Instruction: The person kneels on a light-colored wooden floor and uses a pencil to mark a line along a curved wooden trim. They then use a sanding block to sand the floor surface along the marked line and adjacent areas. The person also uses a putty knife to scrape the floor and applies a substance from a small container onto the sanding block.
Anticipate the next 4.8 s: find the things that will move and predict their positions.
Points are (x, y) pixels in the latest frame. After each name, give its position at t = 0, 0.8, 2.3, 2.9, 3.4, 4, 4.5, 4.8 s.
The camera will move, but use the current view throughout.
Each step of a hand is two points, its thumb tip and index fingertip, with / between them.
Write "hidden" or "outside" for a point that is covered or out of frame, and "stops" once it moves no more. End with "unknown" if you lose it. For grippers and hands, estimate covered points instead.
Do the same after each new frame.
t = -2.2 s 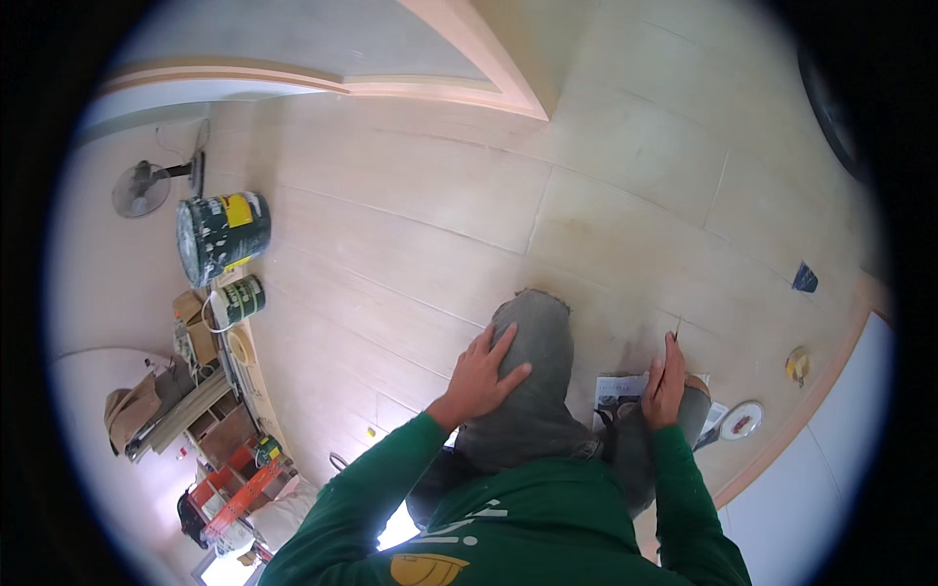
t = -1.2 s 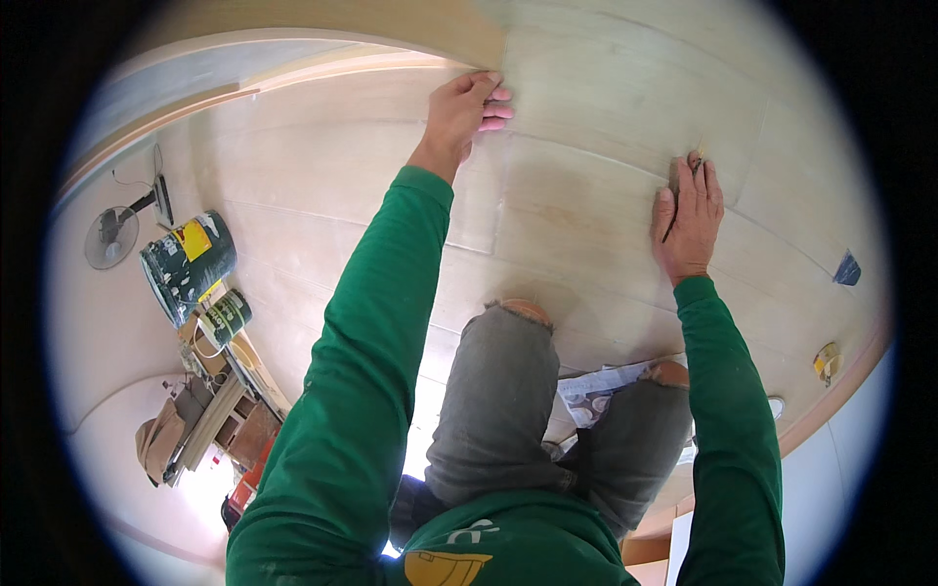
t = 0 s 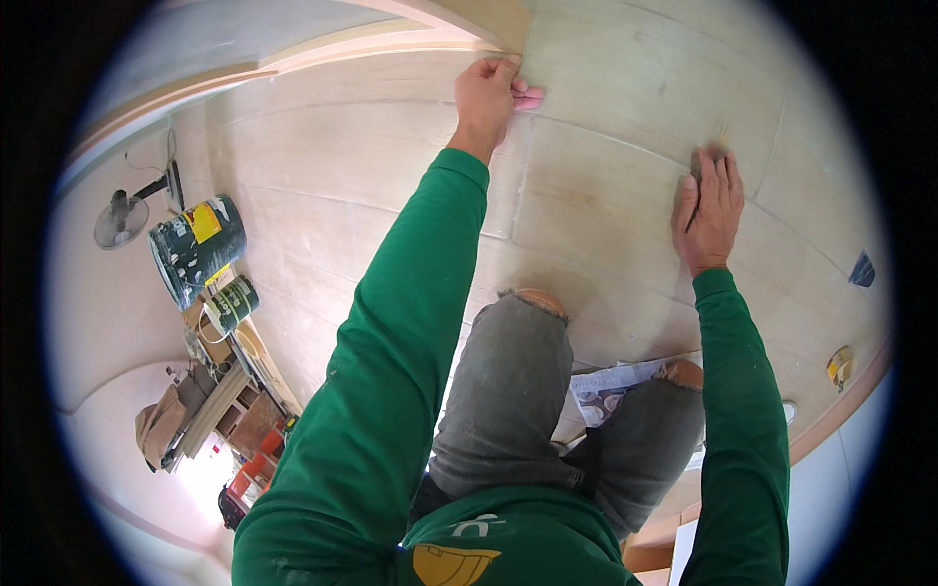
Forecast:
thin black paintbrush: (701, 188) (703, 179) (708, 181) (560, 100) (551, 98) stops
left hand: (517, 59)/(517, 68) (481, 59)/(521, 60) (483, 78)/(440, 69) (483, 80)/(436, 68) stops
right hand: (692, 178)/(703, 150) (691, 178)/(703, 149) (696, 178)/(709, 147) (544, 81)/(555, 78) (537, 83)/(549, 80) stops

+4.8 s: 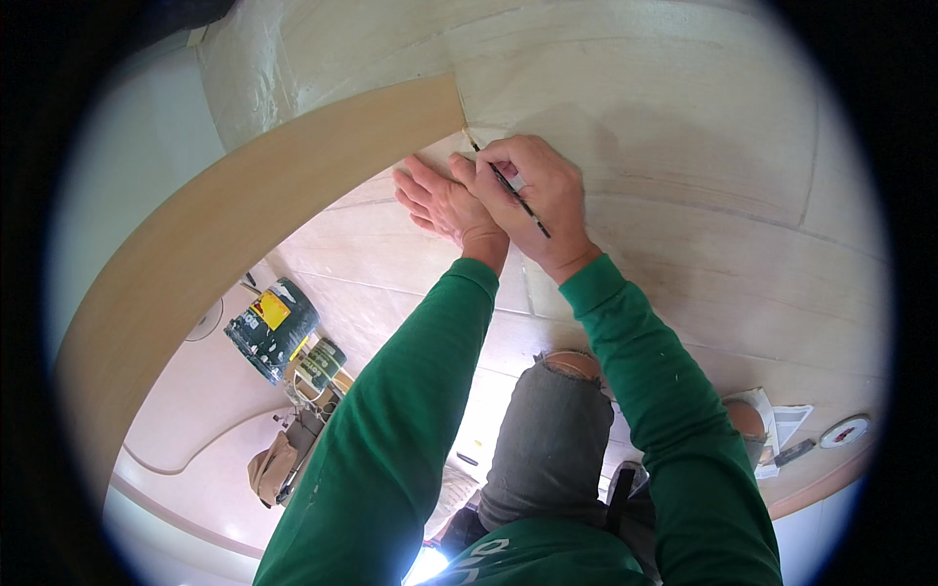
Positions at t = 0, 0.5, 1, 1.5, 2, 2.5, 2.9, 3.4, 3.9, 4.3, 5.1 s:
thin black paintbrush: (507, 183) (525, 173) (517, 174) (518, 174) (518, 180) (518, 175) (521, 184) (507, 169) (506, 168) (514, 169) (524, 168)
right hand: (483, 166)/(494, 161) (497, 151)/(510, 151) (491, 152)/(502, 156) (491, 154)/(501, 157) (488, 156)/(499, 159) (485, 153)/(503, 156) (497, 177)/(486, 134) (484, 166)/(465, 124) (480, 164)/(468, 128) (487, 161)/(471, 127) (496, 145)/(499, 136)

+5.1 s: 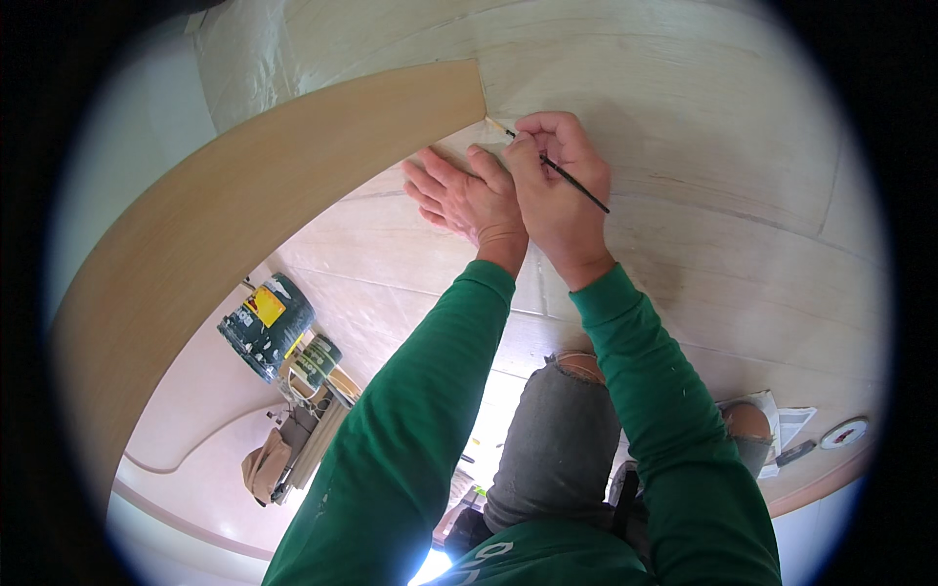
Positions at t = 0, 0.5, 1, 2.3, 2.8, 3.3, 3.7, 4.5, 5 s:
thin black paintbrush: (548, 163) (549, 164) (558, 133) (551, 154) (595, 177) hidden hidden hidden (704, 511)
left hand: (476, 149)/(418, 149) (476, 150)/(419, 149) (477, 148)/(421, 148) (476, 149)/(420, 149) (478, 148)/(422, 147) (476, 158)/(431, 141) (565, 477)/(530, 423) (551, 487)/(527, 457) (550, 488)/(523, 456)
right hand: (520, 138)/(523, 128) (522, 138)/(523, 128) (530, 110)/(532, 93) (525, 128)/(527, 116) (576, 150)/(576, 129) (712, 535)/(735, 516) (717, 519)/(745, 497) (673, 542)/(694, 531) (668, 539)/(703, 531)

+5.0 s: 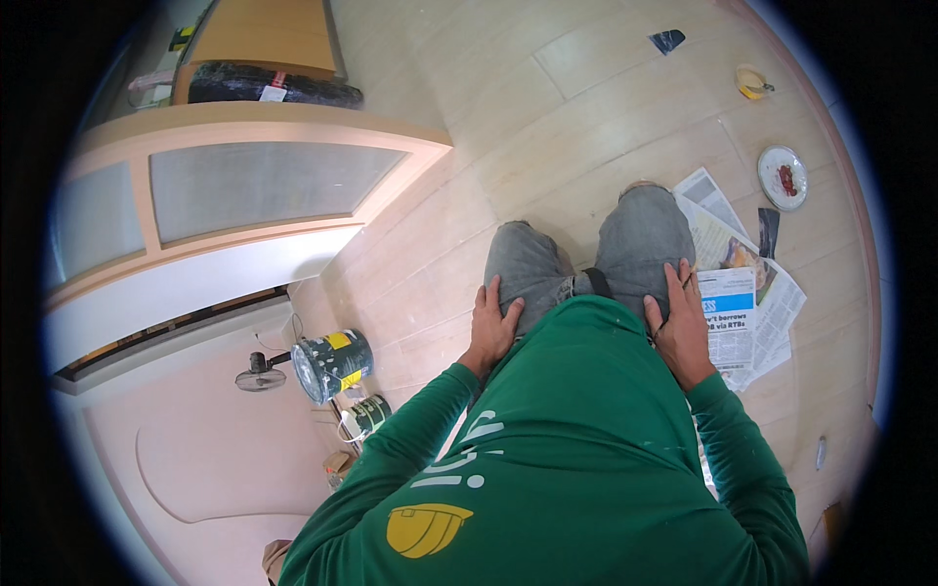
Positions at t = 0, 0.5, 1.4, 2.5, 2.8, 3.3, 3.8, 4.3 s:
thin black paintbrush: (686, 286) (688, 265) (680, 268) (761, 143) (759, 86) stops
wide blue putty blade: (667, 41) (667, 41) (667, 41) (667, 41) (667, 41) (667, 41) (665, 63) (704, 127)
left hand: (519, 302)/(493, 278) (517, 298)/(496, 275) (515, 289)/(499, 271) (516, 293)/(497, 268) (516, 288)/(499, 263) (510, 287)/(493, 262) (496, 278)/(486, 257) (606, 194)/(599, 179)
right hand: (652, 303)/(673, 266) (651, 291)/(669, 255) (651, 288)/(669, 248) (760, 148)/(762, 139) (756, 91)/(761, 96) (706, 60)/(719, 52) (671, 69)/(682, 64) (690, 161)/(694, 163)

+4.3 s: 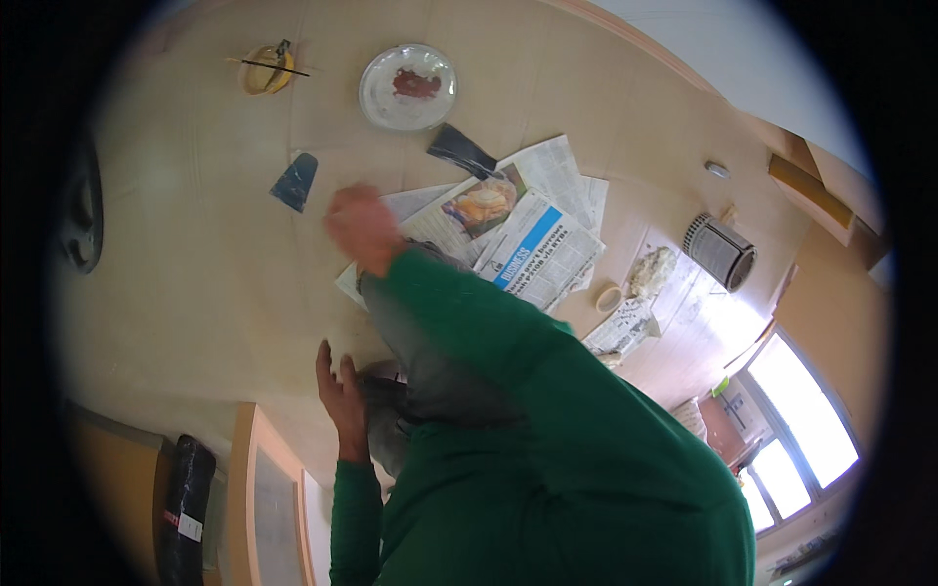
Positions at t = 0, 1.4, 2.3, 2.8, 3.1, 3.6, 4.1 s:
narrow dark scraper blade: hidden hidden (530, 359) (551, 369) (567, 344) (558, 173) (566, 171)
left hand: (344, 357)/(325, 342) (401, 382)/(392, 359) (383, 377)/(365, 358) (360, 367)/(344, 351) (361, 352)/(346, 336) (348, 401)/(327, 393) (404, 372)/(366, 364)
right hand: (333, 221)/(336, 211) (557, 282)/(563, 255) (542, 354)/(531, 355) (552, 367)/(549, 368) (569, 349)/(564, 346) (561, 172)/(550, 174) (574, 162)/(560, 171)

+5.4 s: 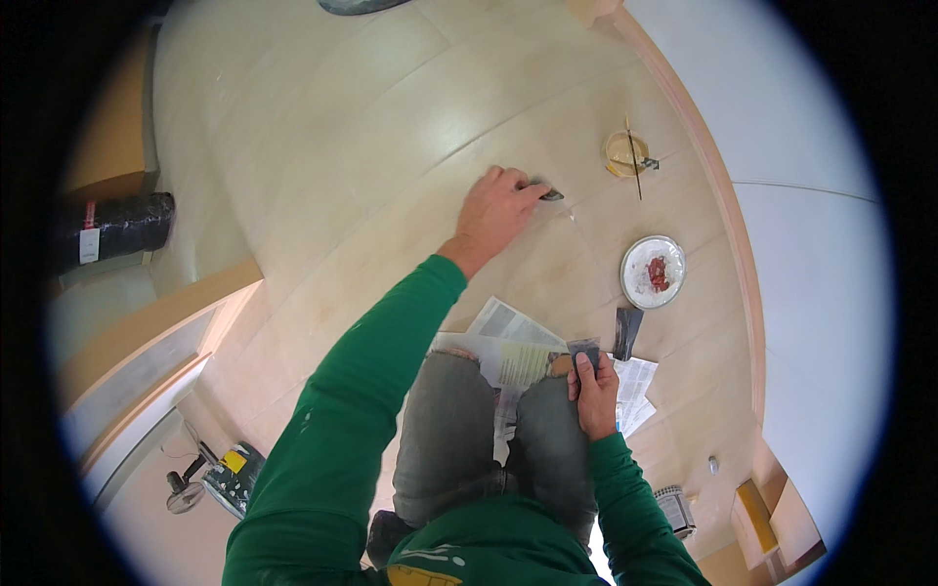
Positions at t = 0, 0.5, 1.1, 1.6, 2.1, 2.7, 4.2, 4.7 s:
wide blue putty blade: (544, 190) (519, 189) (517, 201) (511, 192) (520, 196) (518, 197) (509, 196) (503, 193)
narrow dark scraper blade: (583, 360) (531, 214) (530, 196) (524, 200) (539, 187) (535, 189) (514, 170) (516, 175)
left hand: (532, 211)/(538, 198) (527, 262)/(526, 236) (531, 274)/(530, 236) (532, 268)/(527, 233) (536, 269)/(541, 224) (536, 271)/(538, 227) (535, 267)/(538, 222) (537, 273)/(526, 247)
right hand: (584, 352)/(577, 360) (537, 199)/(523, 208) (532, 192)/(526, 202) (528, 187)/(524, 199) (541, 198)/(541, 184) (535, 194)/(538, 194) (523, 194)/(516, 180) (507, 178)/(500, 191)

